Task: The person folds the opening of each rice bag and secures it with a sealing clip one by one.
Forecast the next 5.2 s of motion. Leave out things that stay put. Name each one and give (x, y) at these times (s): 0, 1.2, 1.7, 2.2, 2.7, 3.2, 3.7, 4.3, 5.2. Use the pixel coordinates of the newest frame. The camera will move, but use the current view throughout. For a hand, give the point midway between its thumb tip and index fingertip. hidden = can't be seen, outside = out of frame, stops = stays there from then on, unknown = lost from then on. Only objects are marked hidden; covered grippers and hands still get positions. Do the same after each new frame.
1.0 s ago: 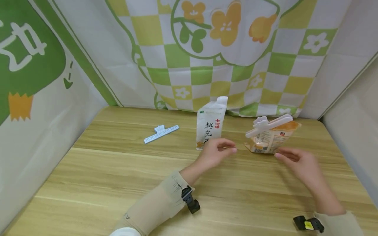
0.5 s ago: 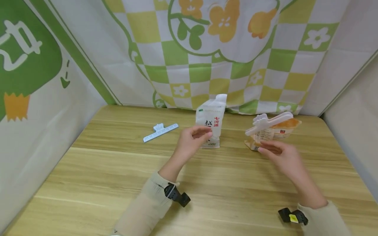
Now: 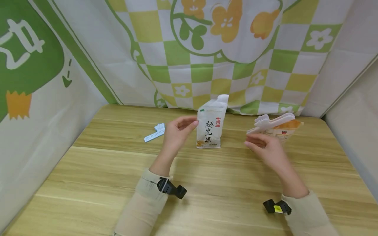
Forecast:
white rice bag: (211, 125) (210, 125) (210, 125) (211, 126) (212, 129) (214, 134) (217, 140) (221, 149) (223, 161)
left hand: (192, 120) (193, 124) (195, 128) (195, 131) (196, 134) (198, 139) (200, 144) (202, 153) (203, 164)
right hand: (240, 138) (217, 126) (215, 128) (215, 129) (214, 131) (217, 136) (219, 142) (223, 152) (224, 164)

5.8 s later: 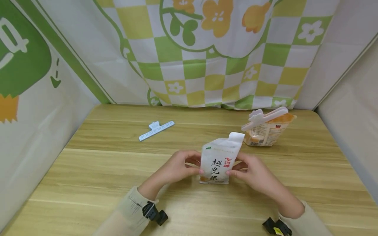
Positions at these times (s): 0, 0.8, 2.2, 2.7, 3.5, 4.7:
left hand: (200, 164) (201, 144) (199, 147) (200, 150) (206, 149) (208, 149)
right hand: (220, 164) (223, 141) (209, 142) (210, 143) (211, 145) (216, 144)

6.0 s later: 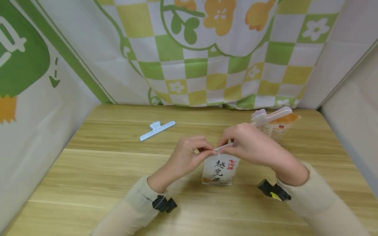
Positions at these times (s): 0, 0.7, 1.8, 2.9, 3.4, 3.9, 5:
blue sealing clip: (157, 130) (157, 130) (157, 130) (158, 130) (157, 131) (156, 131) (170, 138)
left hand: (211, 153) (206, 155) (157, 119) (154, 124) (151, 126) (152, 125) (164, 133)

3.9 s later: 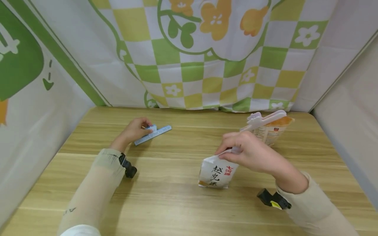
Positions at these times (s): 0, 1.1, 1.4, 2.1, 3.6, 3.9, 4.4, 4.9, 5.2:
blue sealing clip: (153, 134) (167, 141) (170, 144) (177, 159) (188, 166) (189, 166) (192, 164) (194, 163) (195, 162)
left hand: (148, 127) (160, 136) (164, 143) (171, 159) (182, 164) (182, 166) (185, 165) stops

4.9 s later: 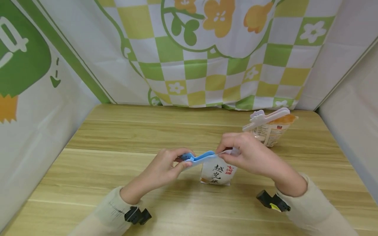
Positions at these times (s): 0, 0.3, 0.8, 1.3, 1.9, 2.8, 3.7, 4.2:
blue sealing clip: (196, 159) (197, 159) (197, 158) (200, 158) (202, 157) (205, 157) (217, 155) (221, 153)
left hand: (189, 161) (189, 162) (190, 161) (192, 160) (194, 159) (197, 159) (208, 156) (212, 153)
right hand: (212, 156) (218, 154) (219, 154) (217, 155) (224, 152) (223, 155) stops

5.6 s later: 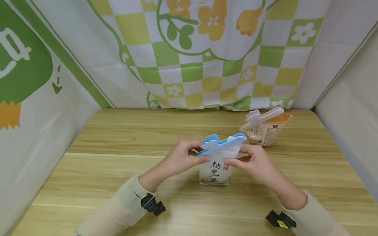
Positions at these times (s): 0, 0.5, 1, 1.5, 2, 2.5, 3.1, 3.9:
white rice bag: (217, 164) (217, 164) (217, 164) (217, 163) (213, 157) (211, 150) (206, 140) (203, 129)
blue sealing clip: (220, 145) (219, 144) (219, 143) (218, 142) (214, 138) (212, 132) (206, 122) (203, 112)
left hand: (204, 156) (193, 165) (197, 169) (198, 168) (195, 163) (193, 155) (190, 146) (187, 135)
right hand: (220, 155) (223, 164) (221, 166) (218, 166) (215, 162) (212, 155) (207, 145) (205, 133)

